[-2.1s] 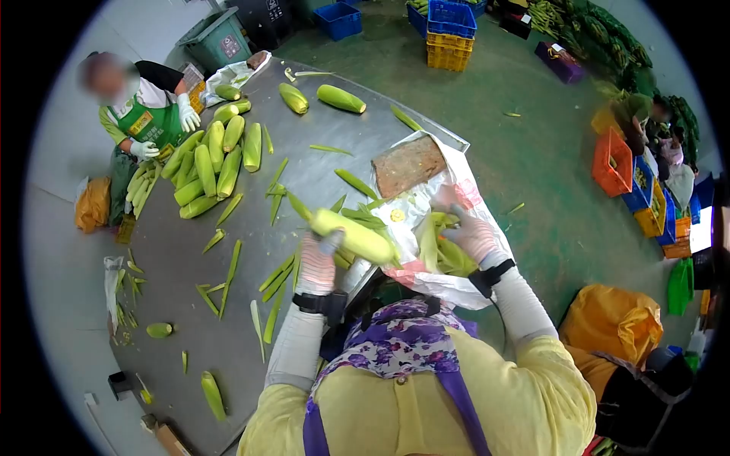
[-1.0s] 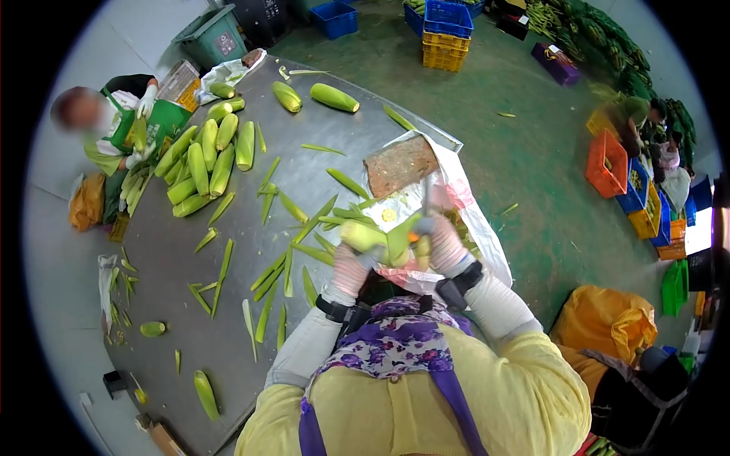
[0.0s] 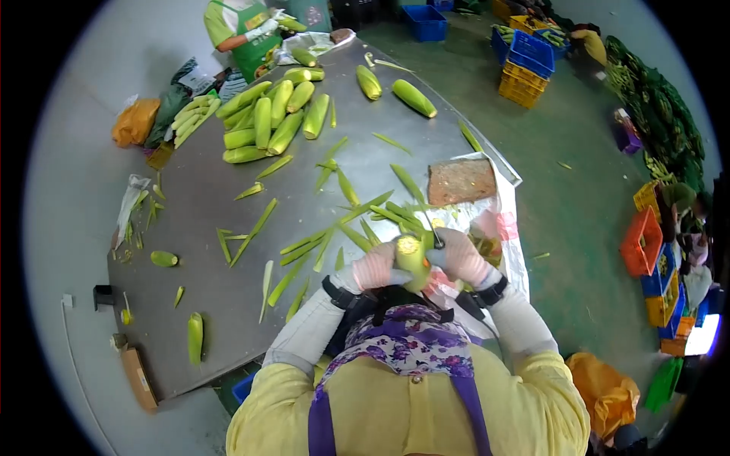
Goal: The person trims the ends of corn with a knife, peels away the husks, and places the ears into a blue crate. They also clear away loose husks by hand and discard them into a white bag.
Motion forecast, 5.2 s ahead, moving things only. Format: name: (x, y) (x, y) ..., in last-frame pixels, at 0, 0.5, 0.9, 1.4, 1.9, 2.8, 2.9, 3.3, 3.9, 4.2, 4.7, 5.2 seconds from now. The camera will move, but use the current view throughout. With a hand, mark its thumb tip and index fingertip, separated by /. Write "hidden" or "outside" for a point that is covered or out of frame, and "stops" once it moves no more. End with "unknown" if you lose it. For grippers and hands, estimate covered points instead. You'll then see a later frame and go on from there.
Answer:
small knife: (432, 229) (456, 226) (469, 224) (370, 231) (329, 268) (334, 292) (334, 294) (334, 295) (335, 297) (339, 304) (340, 304) (333, 311)
pale green ear of corn: (409, 252) (327, 246) (275, 375) stops
pale husked ear of corn: hidden hidden hidden (325, 381) (298, 399) (348, 414) (338, 411) (336, 397) (324, 417) (333, 395) (344, 395) (326, 409)
strip of corn husk: (427, 251) (504, 241) hidden hidden hidden hidden hidden hidden hidden hidden hidden hidden
left hand: (412, 279)/(420, 243) (304, 242)/(321, 231) (283, 367)/(290, 366) (307, 371)/(318, 386) (290, 405)/(289, 410) (343, 425)/(331, 415) (337, 419)/(319, 412) (326, 397)/(323, 404) (296, 423)/(301, 421) (306, 396)/(304, 407) (353, 393)/(345, 379) (293, 396)/(284, 391)
right hand: (427, 256)/(425, 244) (537, 220)/(533, 220) (480, 249)/(483, 236) (376, 239)/(378, 231) (339, 279)/(339, 270) (351, 298)/(351, 290) (351, 299)/(351, 290) (353, 301)/(354, 294) (354, 302)/(356, 293) (355, 308)/(355, 298) (356, 307)/(353, 299) (344, 317)/(343, 307)

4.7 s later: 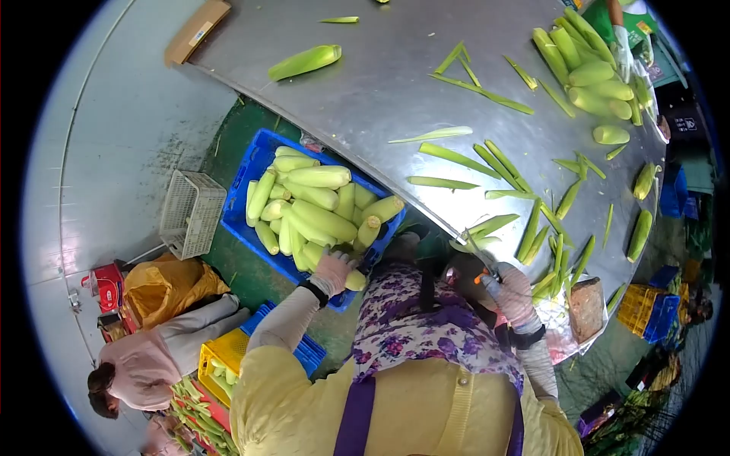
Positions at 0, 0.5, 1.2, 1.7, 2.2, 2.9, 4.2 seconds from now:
small knife: (478, 255) (472, 255) (457, 248) (440, 244) (451, 241) (451, 253) (474, 264)
pale husked ear of corn: (339, 271) (319, 269) (319, 269) (319, 269) (319, 269) hidden hidden
pale husked ear of corn: hidden (295, 202) (297, 237) (325, 252) hidden hidden hidden
left hand: (344, 277)/(355, 259) (303, 213)/(300, 195) (300, 255)/(294, 227) (312, 254)/(329, 236) (326, 247)/(342, 228) (316, 263)/(314, 268) (397, 213)/(386, 202)
right hand: (485, 280)/(488, 267) (475, 275)/(480, 263) (458, 264)/(465, 258) (446, 266)/(454, 260) (455, 260)/(459, 257) (456, 268)/(462, 260) (477, 286)/(481, 278)

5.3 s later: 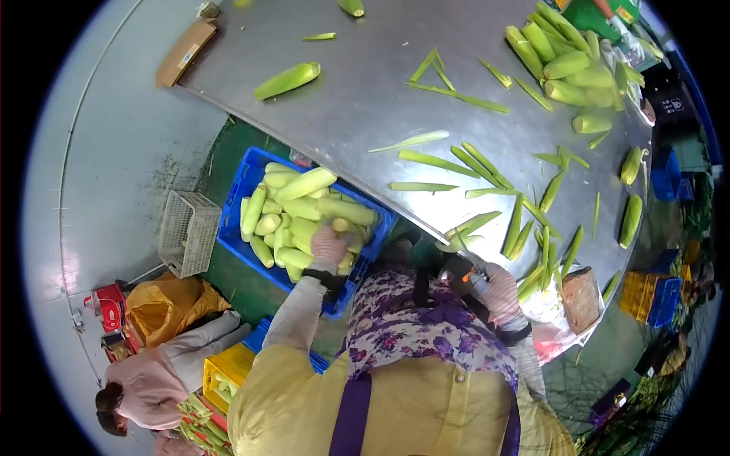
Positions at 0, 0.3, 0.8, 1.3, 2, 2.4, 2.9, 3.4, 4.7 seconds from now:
small knife: (465, 251) (464, 251) (457, 253) (511, 243) (541, 273) (556, 289) (564, 280) (575, 307) (553, 336)
green ear of corn: (566, 92) (566, 92) (566, 92) (566, 92) (576, 96) (554, 176) (576, 276) (566, 302) (571, 303)
pale husked ear of corn: (341, 230) (320, 225) (347, 228) hidden hidden hidden hidden hidden hidden
left hand: (354, 234)/(337, 222) (291, 213)/(291, 220) (321, 218)/(301, 203) (371, 185)/(366, 163) (566, 99)/(568, 91) (556, 168)/(550, 167) (579, 258)/(584, 278) (580, 289)/(574, 297) (572, 307)/(567, 307)
right hand: (471, 279)/(470, 259) (468, 273)/(469, 254) (463, 277)/(466, 259) (506, 268)/(507, 265) (514, 317)/(513, 319) (550, 293)/(562, 288) (546, 309)/(579, 299) (556, 335)/(575, 324) (545, 348)/(565, 335)

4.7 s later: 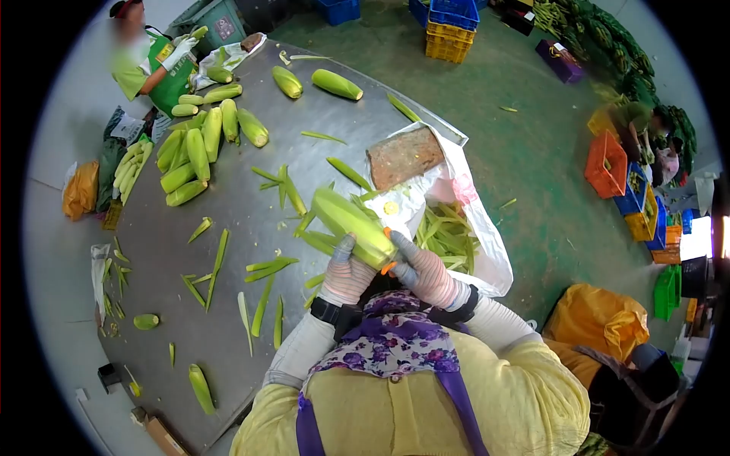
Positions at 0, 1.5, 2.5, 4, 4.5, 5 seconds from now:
small knife: (382, 253) (450, 207) (470, 216) hidden (267, 284) (342, 225)
green ear of corn: (352, 228) (418, 230) (402, 226) (286, 286) stops
green ear of corn: (201, 388) (201, 388) (201, 388) (205, 363) (241, 245) (342, 229)
bunch of green corn husks: hidden (441, 232) (434, 210) hidden hidden hidden
left hand: (347, 236)/(369, 218) (427, 261)/(430, 223) (394, 234)/(407, 217) (203, 362)/(207, 366) (238, 239)/(251, 229) (328, 209)/(350, 203)
right hand: (390, 269)/(391, 229) (442, 238)/(432, 231) (457, 234)/(457, 233) (367, 245)/(359, 216) (297, 288)/(269, 263) (360, 247)/(353, 211)

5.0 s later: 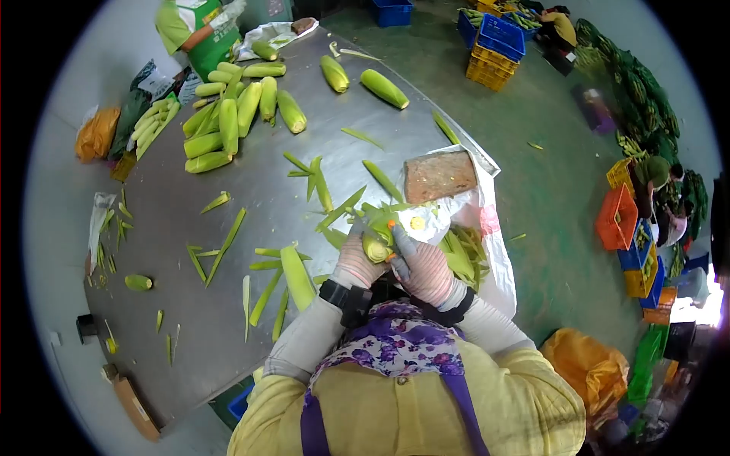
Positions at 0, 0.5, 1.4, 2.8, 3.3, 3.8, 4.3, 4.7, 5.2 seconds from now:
small knife: (380, 234) (485, 202) (408, 268) (451, 242) (477, 239) hidden hidden hidden hidden
green ear of corn: (378, 237) (420, 269) (403, 249) (411, 245) (430, 261) (453, 257) (434, 245) (404, 243) (282, 259)
bunch of green corn husks: hidden hidden hidden hidden (430, 227) (473, 230) (492, 227) (453, 262) hidden
left hand: (365, 214)/(386, 212) (377, 251)/(396, 245) (376, 247)/(398, 229) (398, 252)/(398, 233) (424, 279)/(423, 253) (453, 268)/(448, 243) (439, 250)/(431, 227) (412, 248)/(406, 232) (276, 252)/(285, 244)
right hand: (393, 259)/(394, 222) (482, 220)/(484, 201) (423, 291)/(421, 248) (440, 260)/(444, 236) (459, 267)/(454, 251) (473, 264)/(478, 255) (492, 251)/(496, 251) (467, 265)/(468, 257) (466, 252)/(465, 244)

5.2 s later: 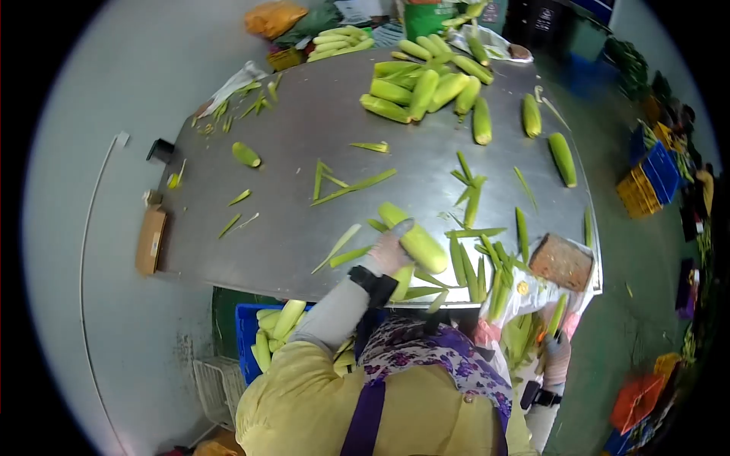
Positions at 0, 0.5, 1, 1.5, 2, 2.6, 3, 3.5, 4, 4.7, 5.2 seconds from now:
small knife: hidden (558, 263) (547, 245) (541, 265) (527, 309) (498, 298) (521, 304) (555, 343) (526, 315) (543, 332) hidden
green ear of corn: (413, 237) (407, 258) stops
green ear of corn: (245, 154) (245, 154) (242, 153) (327, 184) (375, 187) (526, 273) (521, 299) (487, 291) (513, 296) (526, 304) (531, 312)
left hand: (416, 228)/(422, 227) (310, 197)/(302, 201) (261, 157)/(253, 160) (308, 192)/(302, 181) (375, 209)/(365, 196) (515, 249)/(532, 268) (524, 277)/(535, 291) (464, 273)/(491, 297) (500, 295)/(521, 289) (514, 329)/(530, 299) (517, 331)/(531, 314)
right hand: (547, 338)/(548, 331) (553, 281)/(559, 278) (542, 258)/(550, 268) (533, 275)/(541, 283) (516, 328)/(527, 316) (498, 335)/(523, 308) (510, 335)/(535, 312) (547, 350)/(561, 340) (506, 355)/(526, 320) (521, 352)/(536, 324) (539, 347)/(544, 341)

